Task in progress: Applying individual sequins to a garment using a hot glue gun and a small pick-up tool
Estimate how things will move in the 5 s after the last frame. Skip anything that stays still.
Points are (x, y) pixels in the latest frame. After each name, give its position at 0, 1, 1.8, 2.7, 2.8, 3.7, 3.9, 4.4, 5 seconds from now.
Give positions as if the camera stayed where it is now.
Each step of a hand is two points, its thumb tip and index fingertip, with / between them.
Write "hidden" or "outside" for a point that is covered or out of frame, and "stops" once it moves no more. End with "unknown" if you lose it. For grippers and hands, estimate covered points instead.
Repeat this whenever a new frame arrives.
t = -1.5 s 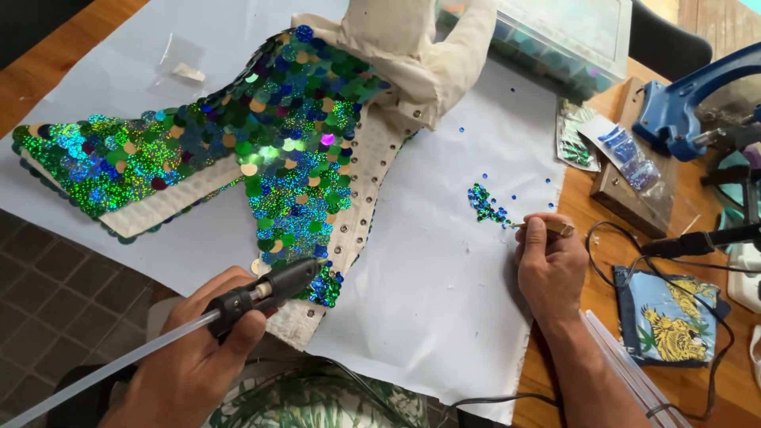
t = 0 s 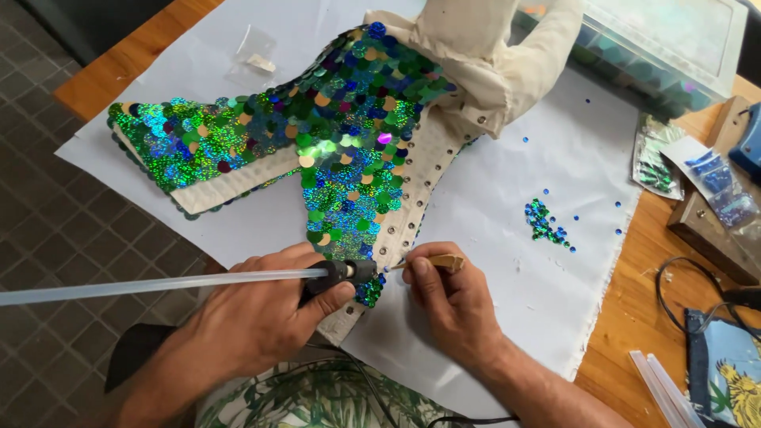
black hot glue gun: (338, 273) (309, 274) (314, 274) (313, 281) (314, 280) (324, 282) (332, 279) (342, 279) (343, 277)
small wooden-handled pick-up tool: (434, 262) (414, 270) (618, 252) (611, 243) (614, 243) (444, 253) (432, 257) stops
left hand: (351, 288)/(321, 291) (314, 285)/(296, 301) (313, 288)/(294, 308) (312, 291)/(309, 305) (314, 290)/(308, 306) (327, 294)/(308, 311) (337, 290)/(313, 307) (349, 287)/(332, 302) (351, 288)/(334, 297)
right hand: (419, 263)/(408, 262) (401, 271)/(389, 264) (610, 239)/(599, 244) (598, 236)/(588, 238) (595, 234)/(588, 237) (432, 252)/(420, 254) (416, 256)/(404, 263) stops

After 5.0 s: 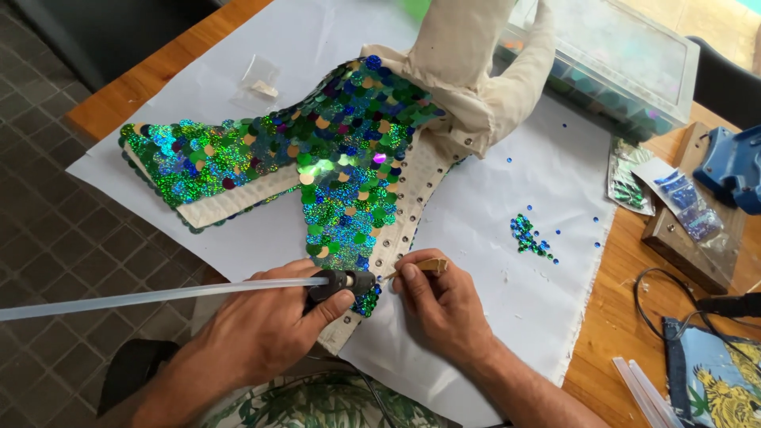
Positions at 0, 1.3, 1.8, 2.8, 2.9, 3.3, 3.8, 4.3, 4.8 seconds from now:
black hot glue gun: (341, 284) (320, 289) (312, 286) (323, 295) (324, 296) (326, 294) (345, 289) stops
small wooden-handled pick-up tool: (422, 266) (414, 270) (529, 251) (601, 263) (600, 259) (597, 264) (442, 268) (435, 271) (432, 270)
left hand: (350, 293)/(332, 304) (322, 298)/(306, 315) (311, 299)/(309, 314) (321, 308)/(316, 314) (320, 309)/(321, 303) (320, 309)/(320, 285) (357, 303)/(326, 308) (359, 301)/(337, 299) (357, 300)/(332, 314)
right hand: (406, 267)/(397, 271) (400, 271)/(390, 274) (521, 246)/(510, 249) (584, 250)/(574, 257) (581, 247)/(566, 265) (578, 252)/(565, 265) (426, 266)/(416, 270) (419, 269)/(408, 272) (416, 271)/(405, 273)

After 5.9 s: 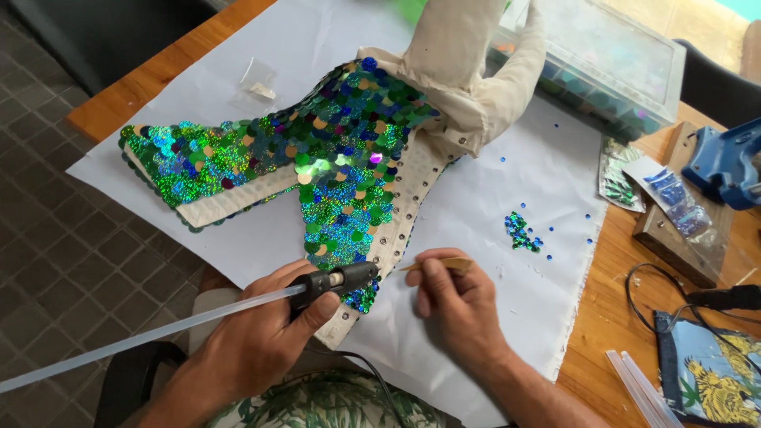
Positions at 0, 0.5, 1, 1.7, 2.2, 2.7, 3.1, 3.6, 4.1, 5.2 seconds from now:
black hot glue gun: (333, 283) (330, 291) (332, 289) (324, 292) (327, 294) (343, 292) (344, 292) (346, 292) (333, 295) (321, 293)
small wooden-handled pick-up tool: (442, 264) (597, 260) (600, 257) (579, 259) (506, 269) (435, 273) (437, 273) (432, 275) (425, 280) (423, 281)
left hand: (334, 292)/(317, 311) (327, 303)/(325, 302) (326, 302)/(319, 276) (318, 304)/(311, 276) (329, 304)/(313, 319) (347, 303)/(319, 314) (352, 303)/(323, 317) (352, 301)/(329, 314) (340, 306)/(314, 323) (320, 302)/(316, 317)
right hand: (428, 265)/(419, 261) (583, 247)/(566, 262) (586, 250)/(581, 250) (564, 254)/(559, 248) (490, 267)/(483, 265) (422, 274)/(414, 270) (418, 274)/(411, 270) (414, 276)/(407, 272) (409, 282)/(399, 277) (406, 282)/(397, 276)

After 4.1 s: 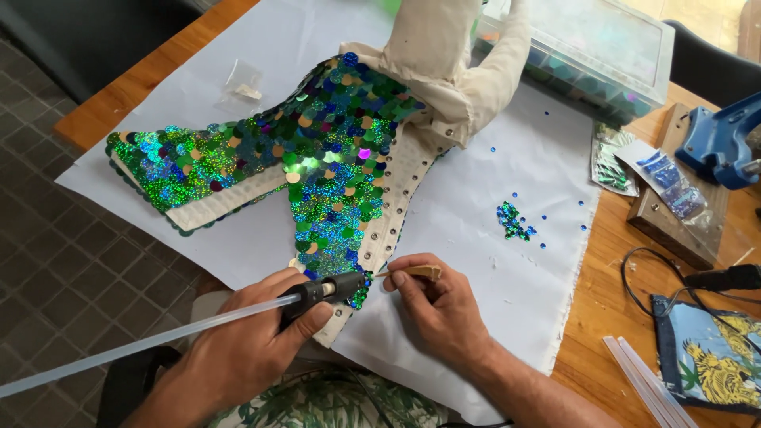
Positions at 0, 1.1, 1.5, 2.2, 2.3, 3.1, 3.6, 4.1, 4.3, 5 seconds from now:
black hot glue gun: (322, 291) (309, 289) (306, 291) (300, 278) (298, 277) (321, 264) stops
small wooden-handled pick-up tool: (415, 272) (413, 274) (441, 262) (570, 238) (568, 239) (446, 246) (423, 244) stops
left hand: (328, 302)/(304, 320) (307, 298)/(306, 314) (303, 302)/(305, 314) (298, 288)/(312, 292) (294, 290)/(306, 286) (327, 273)/(318, 285) (331, 275)/(321, 283) (329, 273)/(316, 285) (325, 272)/(318, 282) (324, 276)/(306, 279)
right hand: (398, 275)/(389, 270) (395, 276)/(387, 270) (425, 265)/(417, 260) (555, 233)/(546, 233) (555, 233)/(545, 234) (433, 249)/(427, 246) (406, 244)/(398, 245) stops

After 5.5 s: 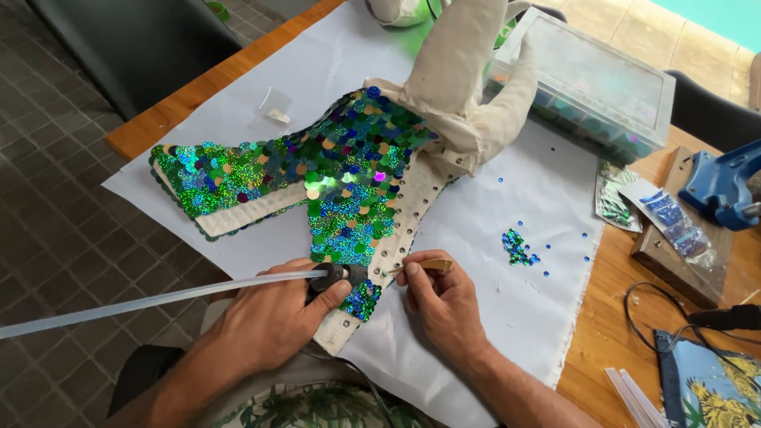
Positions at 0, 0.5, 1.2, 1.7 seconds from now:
black hot glue gun: (338, 275) (340, 277) (319, 277) (318, 275)
small wooden-handled pick-up tool: (428, 265) (415, 269) (402, 273) (430, 265)
left hand: (348, 284)/(329, 287) (351, 287)/(333, 277) (323, 285)/(312, 302) (317, 286)/(300, 308)
right hand: (411, 265)/(404, 264) (403, 269)/(396, 268) (388, 276)/(379, 271) (410, 267)/(404, 262)

